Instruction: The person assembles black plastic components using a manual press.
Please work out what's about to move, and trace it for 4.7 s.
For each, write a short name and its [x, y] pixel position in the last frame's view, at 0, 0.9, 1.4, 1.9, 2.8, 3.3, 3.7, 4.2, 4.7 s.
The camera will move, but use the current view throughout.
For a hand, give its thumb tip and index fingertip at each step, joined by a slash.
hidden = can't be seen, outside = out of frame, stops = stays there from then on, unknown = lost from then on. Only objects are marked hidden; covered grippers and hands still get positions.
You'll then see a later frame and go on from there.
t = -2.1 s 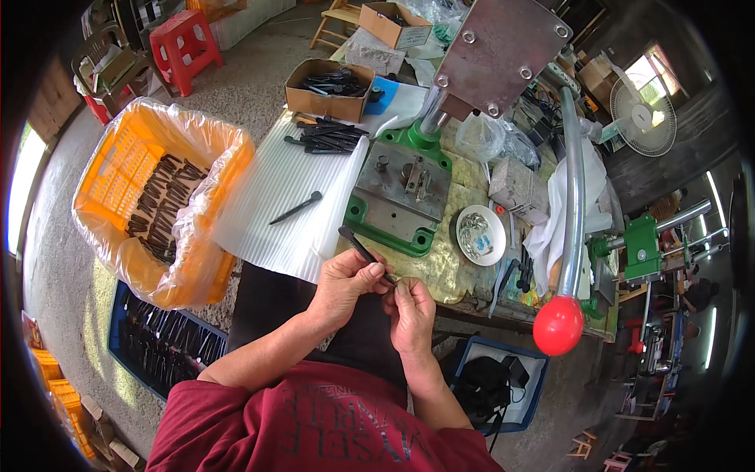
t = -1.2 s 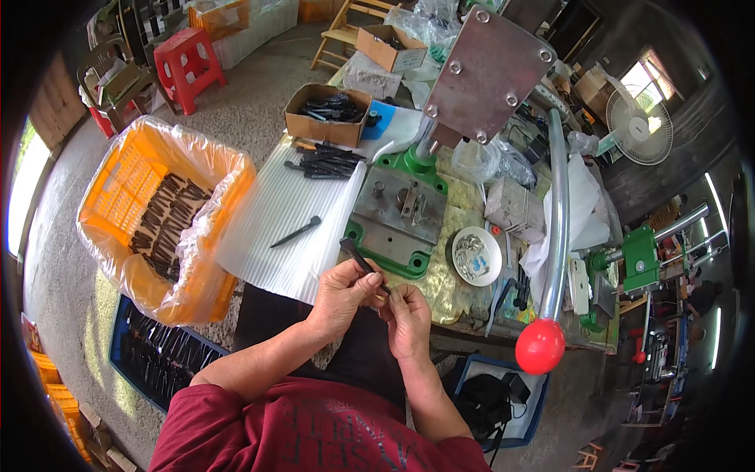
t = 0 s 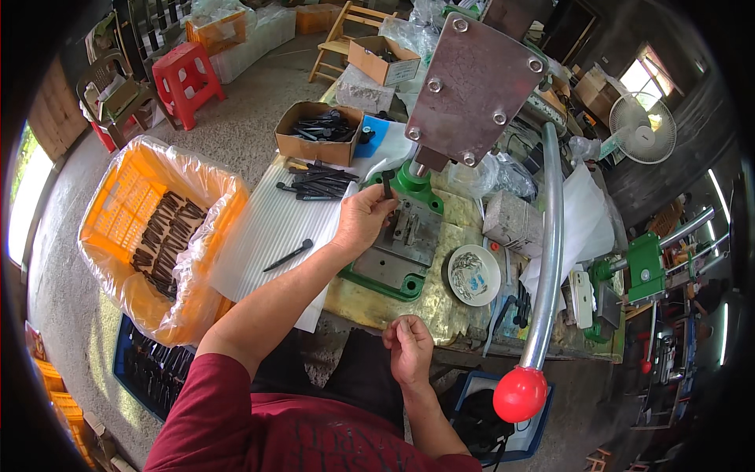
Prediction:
black plastic stick with round head: [388, 194] [404, 200] [406, 196] [403, 198] [403, 199] [403, 198] [405, 199] [407, 193] [368, 185]
steel press lever with red ball knob: [553, 260] [553, 260] [551, 259] [560, 269] [553, 265] [540, 255] [504, 234] [531, 253] [536, 258]
left hand: [396, 201]/[395, 201] [405, 209]/[398, 203] [407, 205]/[396, 203] [407, 206]/[397, 203] [405, 209]/[403, 202] [403, 209]/[399, 202] [406, 209]/[402, 202] [409, 202]/[401, 198] [382, 196]/[384, 197]
right hand: [404, 321]/[396, 323] [439, 323]/[431, 324] [578, 373]/[566, 339] [506, 446]/[512, 388] [497, 402]/[508, 384] [485, 405]/[498, 385] [428, 325]/[440, 330] [452, 380]/[474, 369] [465, 400]/[477, 376]

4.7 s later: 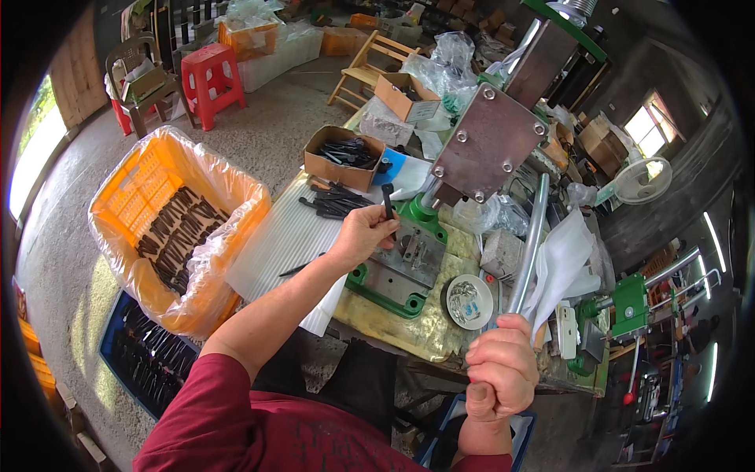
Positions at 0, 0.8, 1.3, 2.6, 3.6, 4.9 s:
black plastic stick with round head: [389, 210] [310, 245] [304, 259] stops
black plastic stick with round head: hidden hidden hidden [368, 300] [379, 319] [367, 318]
steel press lever with red ball knob: [527, 269] [541, 275] stops
left hand: [397, 221]/[398, 223] [307, 256]/[304, 248] [307, 255]/[307, 247] [341, 290]/[343, 287] [387, 332]/[394, 324] [372, 329]/[373, 326]
right hand: [469, 383]/[476, 370] [531, 390]/[547, 353] [509, 374]/[522, 341] [400, 322]/[400, 312] [402, 329]/[390, 334] [472, 306]/[475, 302]

